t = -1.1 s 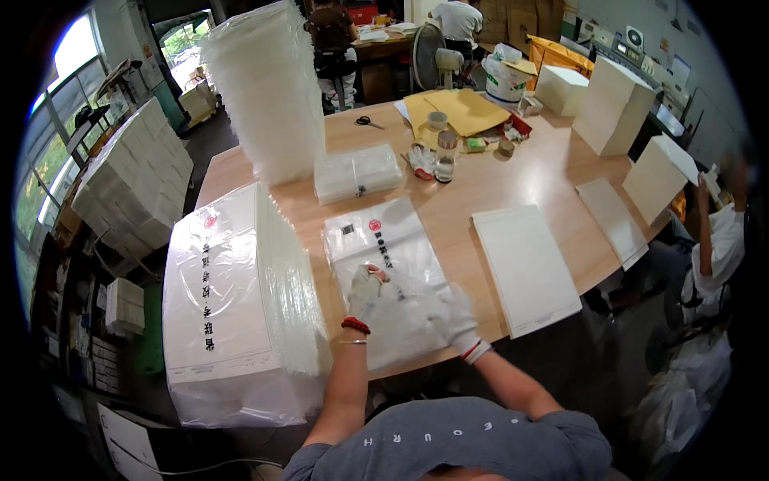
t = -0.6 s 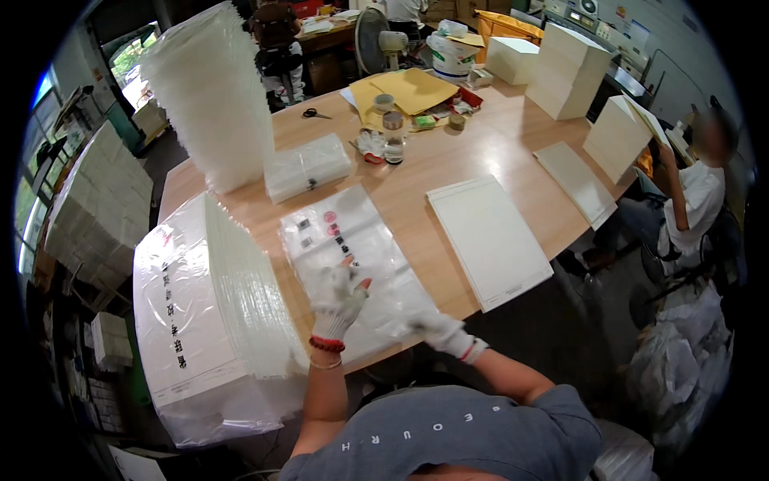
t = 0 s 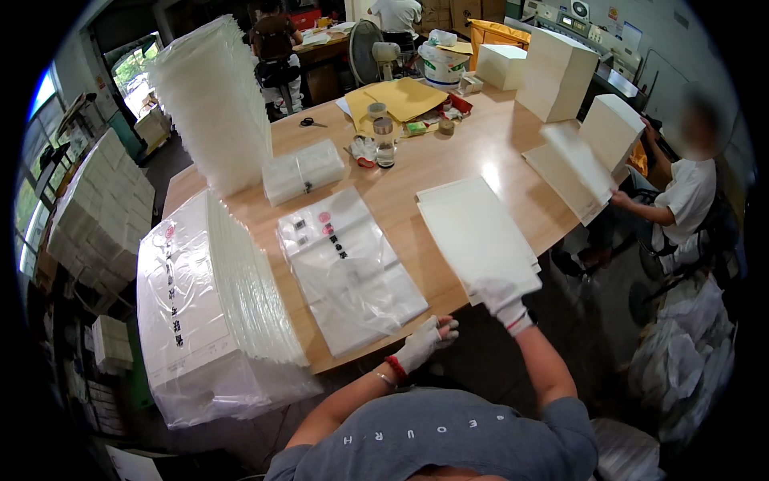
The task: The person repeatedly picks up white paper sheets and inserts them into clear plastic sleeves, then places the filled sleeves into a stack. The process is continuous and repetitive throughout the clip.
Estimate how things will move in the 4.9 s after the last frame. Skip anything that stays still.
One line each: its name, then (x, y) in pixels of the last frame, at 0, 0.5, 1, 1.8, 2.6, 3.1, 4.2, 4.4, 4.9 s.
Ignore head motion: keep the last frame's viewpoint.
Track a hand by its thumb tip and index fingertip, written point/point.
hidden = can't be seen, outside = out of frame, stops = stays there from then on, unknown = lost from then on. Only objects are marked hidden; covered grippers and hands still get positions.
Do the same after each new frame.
white paper sheets: (478, 237) (453, 294) (436, 292) (387, 313) (368, 309) (191, 274) (178, 292) stops
clear printed plastic sleeve: (352, 271) (352, 271) (341, 271) (355, 256) (371, 313) (195, 285) (179, 300) stops
clear printed plastic sleeve: hidden hidden hidden (303, 260) (303, 260) (303, 260) (340, 260) (341, 264) (340, 256)
left hand: (442, 328)/(448, 319) (443, 355)/(433, 323) (355, 261)/(361, 259) (339, 306)/(327, 292) (348, 390)/(352, 390) (166, 414)/(175, 414) (362, 290)/(360, 293) (330, 273)/(331, 272) (348, 258)/(337, 241)
right hand: (475, 295)/(473, 292) (461, 322)/(453, 315) (459, 340)/(458, 324) (420, 276)/(421, 255) (454, 362)/(451, 350) (295, 339)/(282, 333) (378, 300)/(371, 304) (390, 301)/(394, 291) (379, 310)/(372, 294)

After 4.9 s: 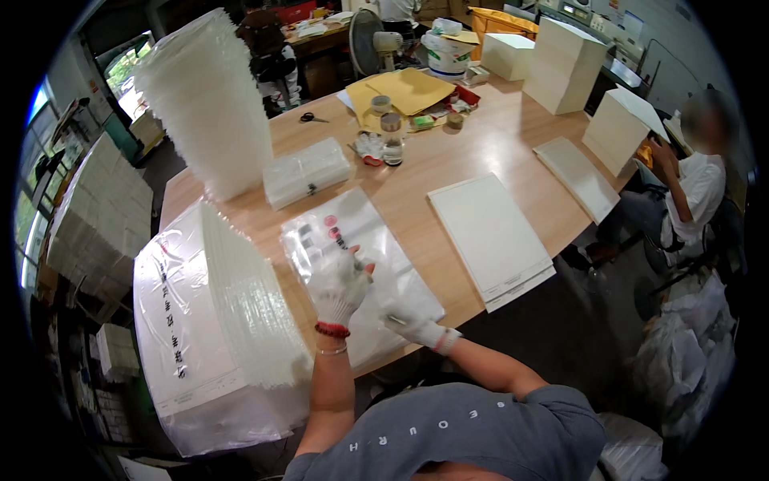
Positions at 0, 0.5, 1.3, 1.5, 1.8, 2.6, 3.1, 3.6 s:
clear printed plastic sleeve: (358, 277) (370, 298) stops
white paper sheets: (489, 237) (499, 239) (428, 304) (426, 320) (424, 322) (392, 325) (426, 325) (426, 329)
white paper sheet: hidden hidden (499, 238) (499, 238) (497, 238) (460, 305) (430, 318) (428, 324)
left hand: (362, 269)/(350, 251) (419, 332)/(423, 321) (392, 357)/(389, 353) (388, 359)/(387, 357) (393, 367)/(390, 349) (395, 358)/(397, 348) (404, 358)/(399, 346) (402, 365)/(393, 347)
right hand: (394, 319)/(386, 302) (494, 277)/(497, 269) (487, 300)/(493, 270) (481, 294)/(489, 270) (483, 296)/(488, 276) (434, 362)/(425, 358) (417, 391)/(415, 388) (477, 321)/(481, 318)

